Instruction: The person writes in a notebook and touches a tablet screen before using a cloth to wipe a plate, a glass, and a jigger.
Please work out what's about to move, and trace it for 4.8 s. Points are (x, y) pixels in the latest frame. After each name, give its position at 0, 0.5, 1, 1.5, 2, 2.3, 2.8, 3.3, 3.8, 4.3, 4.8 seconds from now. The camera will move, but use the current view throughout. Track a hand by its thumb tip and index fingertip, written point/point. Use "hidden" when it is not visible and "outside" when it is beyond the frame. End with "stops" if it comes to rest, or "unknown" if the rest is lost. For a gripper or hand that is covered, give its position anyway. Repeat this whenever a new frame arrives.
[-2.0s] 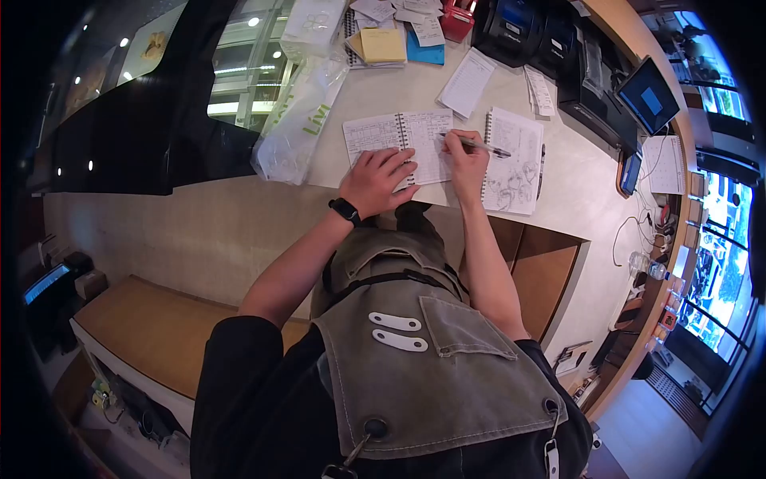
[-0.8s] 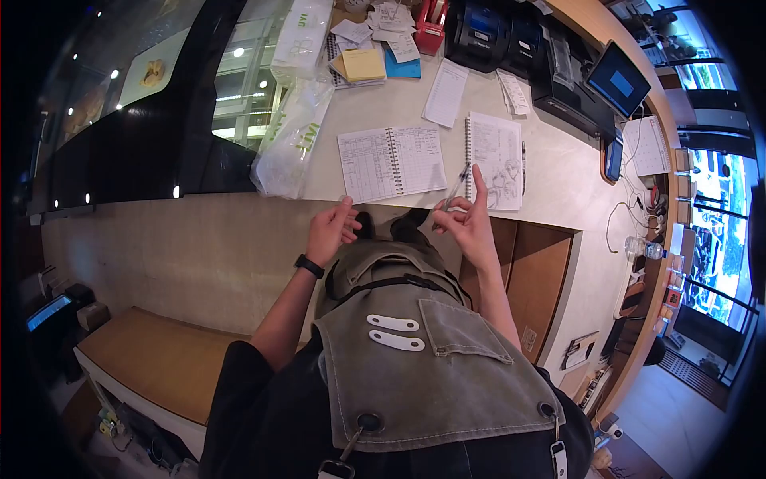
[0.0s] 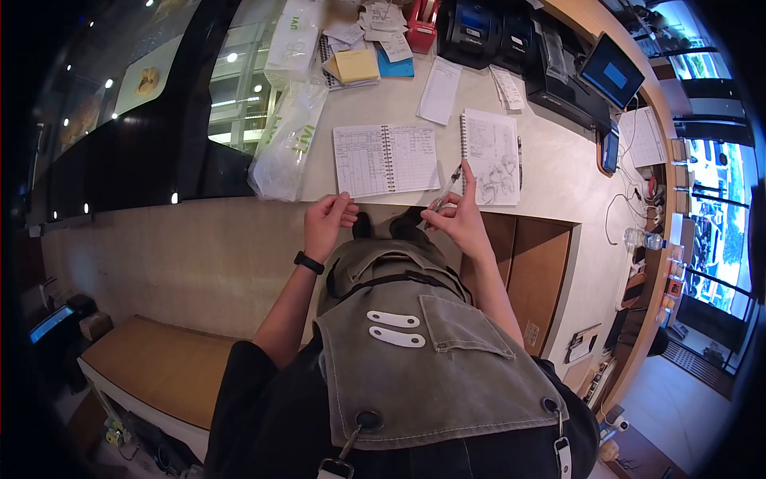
small spiral notebook: (387, 159) (385, 155) (385, 160) (386, 163) (400, 158) (419, 167) stops
pen with black clip: (448, 189) (423, 168) (459, 186) (472, 184) (539, 163) (582, 175) (599, 179) stops
left hand: (345, 195)/(352, 202) (343, 188)/(345, 192) (344, 198)/(348, 210) (352, 204)/(345, 222) (426, 175)/(415, 176) (592, 103)/(588, 97) (637, 82)/(637, 67) (642, 81)/(636, 66) (651, 60)/(643, 52) (643, 79)/(637, 65) (563, 99)/(558, 104)
right hand: (428, 216)/(463, 165) (409, 199)/(431, 169) (439, 202)/(476, 166) (450, 203)/(486, 168) (520, 184)/(545, 159) (573, 174)/(574, 171) (592, 172)/(592, 174) stops

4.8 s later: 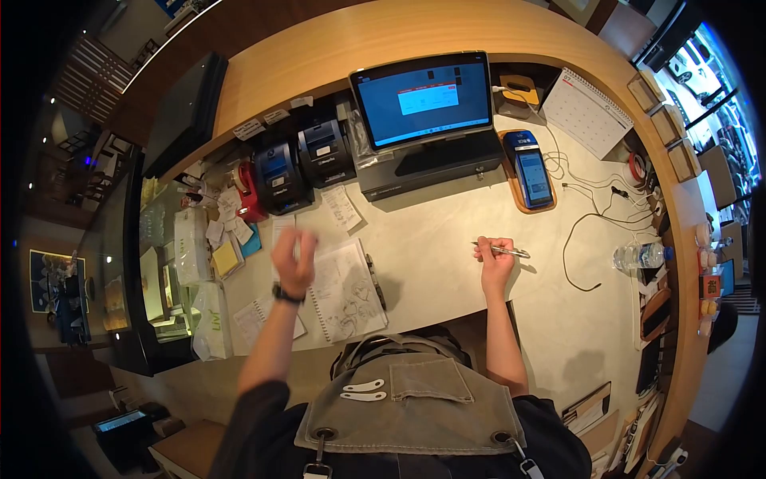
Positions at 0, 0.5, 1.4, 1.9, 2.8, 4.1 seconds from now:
pen with black clip: (502, 249) (481, 267) (421, 292) (436, 301) (294, 315) (294, 311)
left hand: (308, 236)/(310, 241) (266, 336)/(262, 330) (274, 349)/(268, 335) stops
right hand: (482, 239)/(491, 243) (465, 253)/(469, 253) (415, 278)/(421, 270) (431, 281)/(441, 272) (279, 312)/(281, 304) (280, 314)/(283, 311)

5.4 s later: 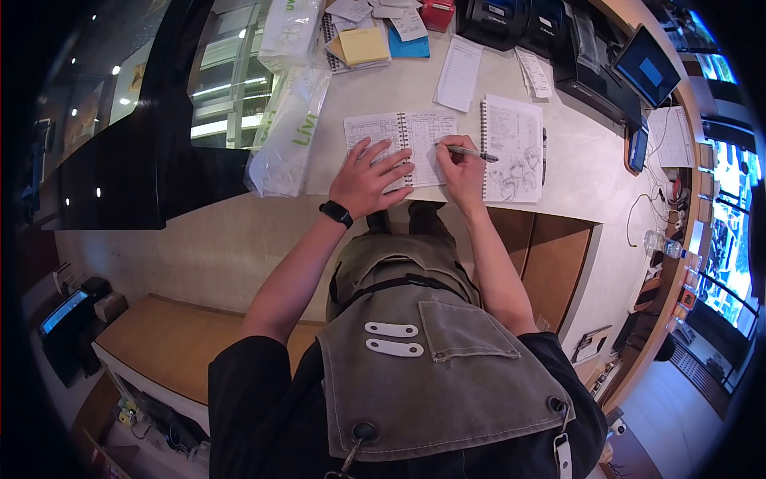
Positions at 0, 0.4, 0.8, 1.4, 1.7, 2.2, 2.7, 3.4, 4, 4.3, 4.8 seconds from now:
small spiral notebook: (402, 148) (402, 148) (402, 148) (402, 148) (402, 148) (406, 159) (385, 108) (375, 107) stops
pen with black clip: (468, 151) (470, 152) (481, 148) (476, 168) (442, 167) hidden hidden hidden hidden hidden hidden
right hand: (442, 147)/(444, 146) (442, 148)/(445, 146) (453, 144)/(455, 141) (454, 188)/(503, 143) (435, 203)/(459, 156) (407, 192)/(406, 172) (465, 223)/(466, 209) (652, 135)/(653, 131) (671, 82)/(678, 88) (675, 88)/(676, 87) (684, 94)/(687, 91)

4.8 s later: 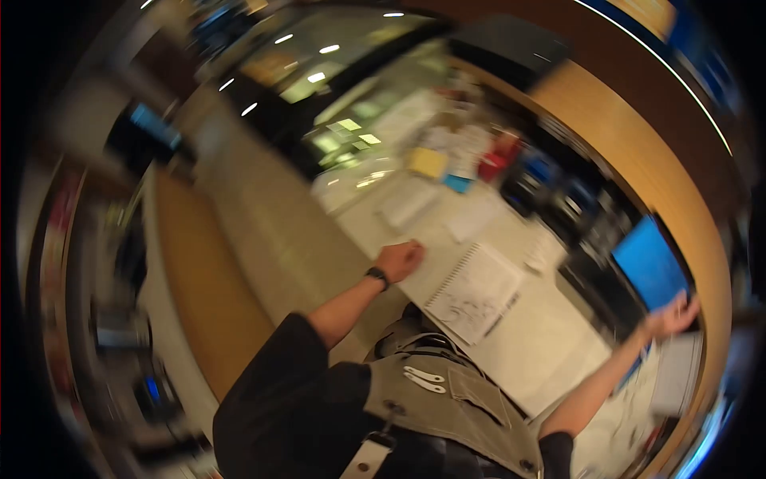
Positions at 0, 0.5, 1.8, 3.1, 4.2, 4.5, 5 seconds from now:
pale grey-green cloth: hidden hidden hidden hidden (187, 46) (167, 114) (147, 156)
left hand: (420, 251)/(417, 251) (339, 270)/(339, 224) (180, 282)/(182, 282) (163, 86)/(165, 84) (191, 46)/(194, 44) (166, 114)/(170, 114) (148, 150)/(149, 150)
right hand: (682, 293)/(692, 291) (341, 278)/(345, 266) (249, 209)/(245, 206) (229, 124)/(231, 125) (196, 109)/(200, 110) (168, 115)/(167, 112) (143, 165)/(147, 165)

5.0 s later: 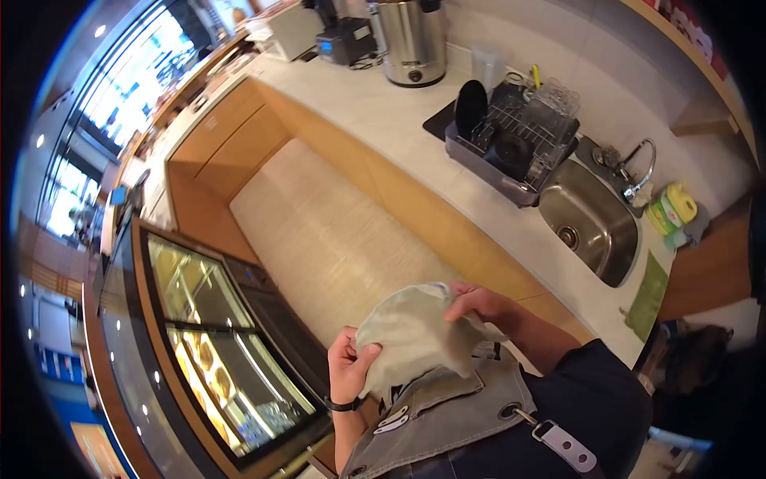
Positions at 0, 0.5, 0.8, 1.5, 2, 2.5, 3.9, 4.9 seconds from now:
pale grey-green cloth: (413, 335) (405, 230) (457, 199) (484, 86) (424, 64) (373, 62) (314, 103) (295, 100)
round black plate: (470, 109) (470, 109) (470, 109) (478, 72) (404, 84) (348, 66) (302, 100) (281, 115)
left hand: (379, 344)/(372, 341) (382, 192)/(383, 184) (447, 93)/(445, 92) (467, 54)/(461, 56) (370, 55)/(371, 57) (280, 53)/(288, 54) (272, 92)/(281, 88) (233, 126)/(232, 117)
right hand: (444, 309)/(428, 310) (412, 227)/(396, 225) (457, 200)/(443, 199) (487, 83)/(476, 80) (426, 38)/(414, 38) (377, 46)/(365, 47) (299, 83)/(289, 82) (290, 87)/(291, 84)

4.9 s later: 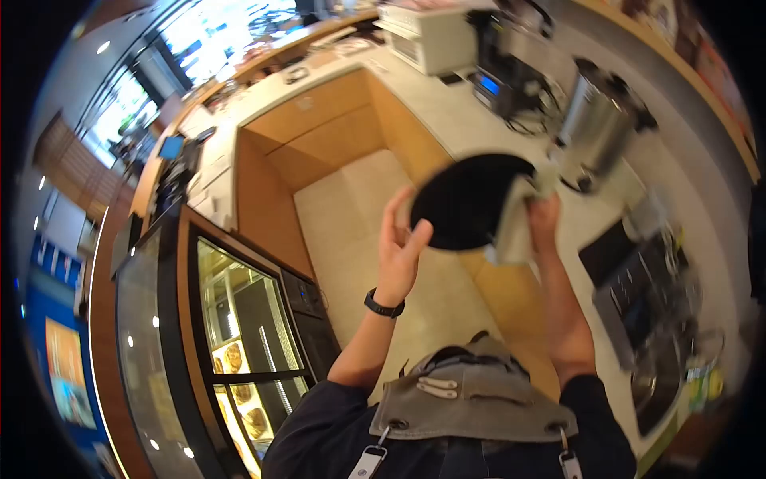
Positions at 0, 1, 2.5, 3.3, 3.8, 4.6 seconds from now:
pale grey-green cloth: (521, 216) (503, 110) (477, 116) (441, 123) (466, 180) (504, 230)
round black plate: (470, 202) (489, 116) (444, 108) (451, 83) (456, 112) (453, 113)
left hand: (430, 223)/(420, 193) (480, 101)/(476, 98) (423, 89)/(435, 95) (435, 76)/(444, 77) (446, 99)/(449, 101) (446, 101)/(439, 97)
right hand: (521, 191)/(519, 182) (486, 115)/(496, 95) (483, 111)/(488, 106) (460, 101)/(459, 95) (483, 187)/(476, 176) (514, 256)/(525, 231)

